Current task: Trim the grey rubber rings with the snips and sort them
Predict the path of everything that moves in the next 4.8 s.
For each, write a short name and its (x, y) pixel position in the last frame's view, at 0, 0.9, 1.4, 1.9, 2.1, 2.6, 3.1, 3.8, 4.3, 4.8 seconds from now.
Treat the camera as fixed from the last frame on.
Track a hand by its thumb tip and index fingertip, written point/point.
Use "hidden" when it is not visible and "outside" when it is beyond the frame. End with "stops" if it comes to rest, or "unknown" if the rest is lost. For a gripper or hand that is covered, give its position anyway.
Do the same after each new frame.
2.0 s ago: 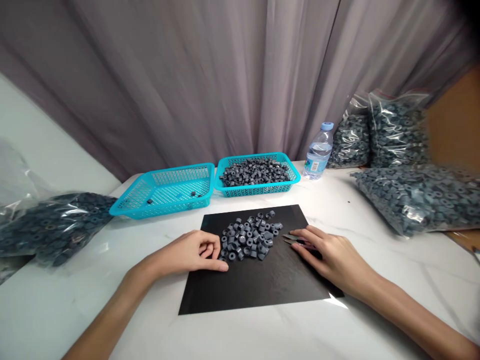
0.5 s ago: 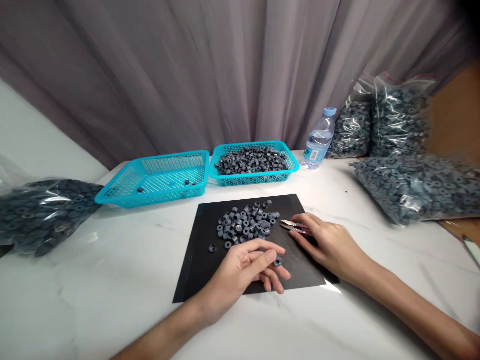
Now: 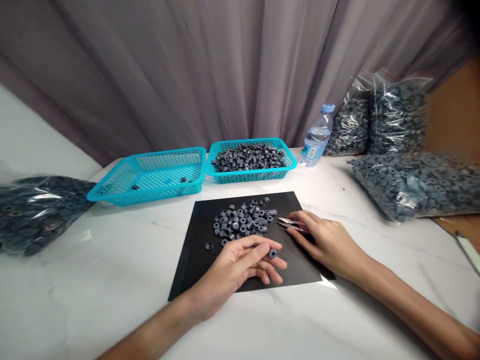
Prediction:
grey rubber ring: (272, 254) (270, 259) (269, 262) (271, 266) (272, 266) hidden hidden (107, 189) stops
grey rubber ring: (209, 246) (209, 246) (209, 246) (209, 246) (209, 246) (209, 246) (209, 246) (209, 246) (204, 245) (223, 257)
left hand: (272, 243)/(281, 250) (280, 269)/(276, 260) (278, 270)/(271, 263) (277, 273)/(272, 268) (277, 275)/(272, 268) (212, 204)/(214, 199) (157, 187)/(163, 188) (203, 206)/(194, 200) (208, 256)/(212, 244) (225, 264)/(225, 260)

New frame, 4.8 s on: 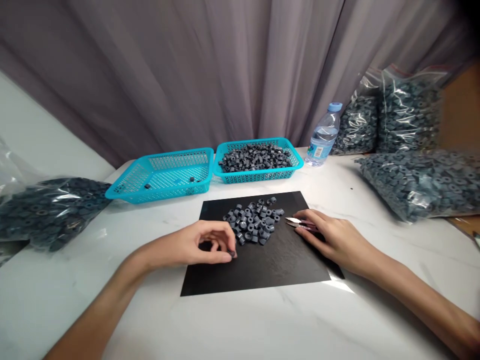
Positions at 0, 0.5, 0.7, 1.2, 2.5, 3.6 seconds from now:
small metal snips: (301, 223) (302, 222) (302, 222) (302, 224) (308, 243) (336, 199)
grey rubber ring: (233, 254) (266, 271) (266, 270) (266, 270) (269, 262) hidden
left hand: (234, 260)/(234, 256) (267, 280)/(272, 271) (268, 276)/(274, 272) (266, 270)/(278, 269) (270, 263)/(276, 266) (276, 253)/(274, 260)
right hand: (301, 228)/(296, 221) (302, 228)/(297, 221) (302, 229)/(297, 221) (302, 230)/(298, 222) (294, 248)/(304, 252) (331, 203)/(325, 202)

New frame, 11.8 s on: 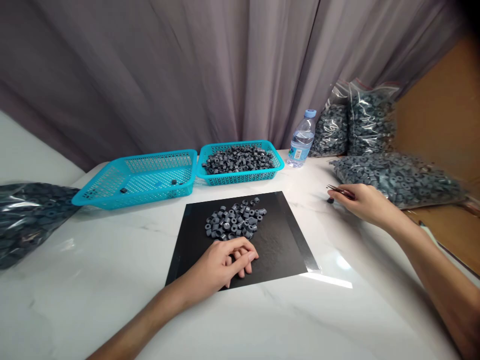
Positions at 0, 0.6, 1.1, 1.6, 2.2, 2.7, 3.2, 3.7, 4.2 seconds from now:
small metal snips: (341, 191) (342, 191) (333, 186) (344, 183) (335, 189) (293, 223) stops
grey rubber ring: hidden hidden hidden hidden hidden (245, 233) (252, 242) (248, 242) (248, 249)
left hand: (257, 254)/(257, 263) (258, 254)/(258, 263) (258, 255)/(257, 263) (258, 254)/(256, 264) (240, 239)/(241, 242) (243, 236)/(245, 229) (249, 249)/(255, 242) (246, 247)/(256, 244) (249, 252)/(253, 242)
right hand: (329, 193)/(338, 203) (327, 197)/(335, 199) (327, 191)/(331, 190) (334, 189)/(339, 197) (325, 191)/(326, 191) (291, 223)/(285, 216) stops

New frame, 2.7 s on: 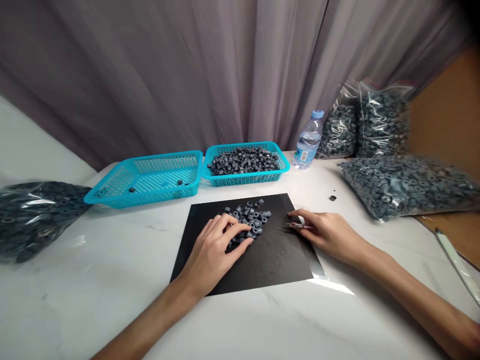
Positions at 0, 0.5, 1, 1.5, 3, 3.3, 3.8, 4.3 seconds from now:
small metal snips: (299, 226) (301, 226) (301, 227) (303, 226) (290, 238) stops
grey rubber ring: (250, 235) (257, 244) (253, 244) (253, 251) (267, 256) (265, 255) (259, 243) (164, 180)
left hand: (248, 237)/(249, 231) (254, 252)/(260, 244) (250, 249)/(260, 247) (253, 254)/(257, 244) (271, 268)/(271, 256) (272, 268)/(269, 252) (261, 250)/(263, 241) (162, 182)/(158, 179)
right hand: (297, 226)/(290, 218) (299, 227)/(291, 218) (299, 227)/(291, 218) (300, 227)/(292, 217) (285, 241)/(285, 243) (286, 238)/(285, 234) stops

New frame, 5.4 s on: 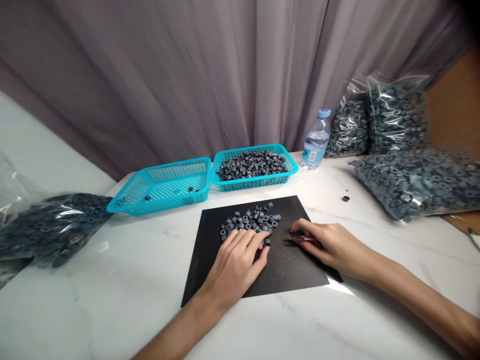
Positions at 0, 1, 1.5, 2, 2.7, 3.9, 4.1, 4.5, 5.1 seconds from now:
grey rubber ring: (266, 242) (273, 251) (275, 251) (277, 248) (281, 253) (276, 260) (277, 261) (276, 274) (277, 264)
left hand: (262, 246)/(270, 238) (275, 254)/(279, 250) (276, 252)/(279, 248) (278, 251)/(280, 247) (280, 257)/(284, 253) (287, 274)/(280, 261) (287, 273)/(280, 262) (287, 273)/(281, 268) (285, 266)/(281, 269)

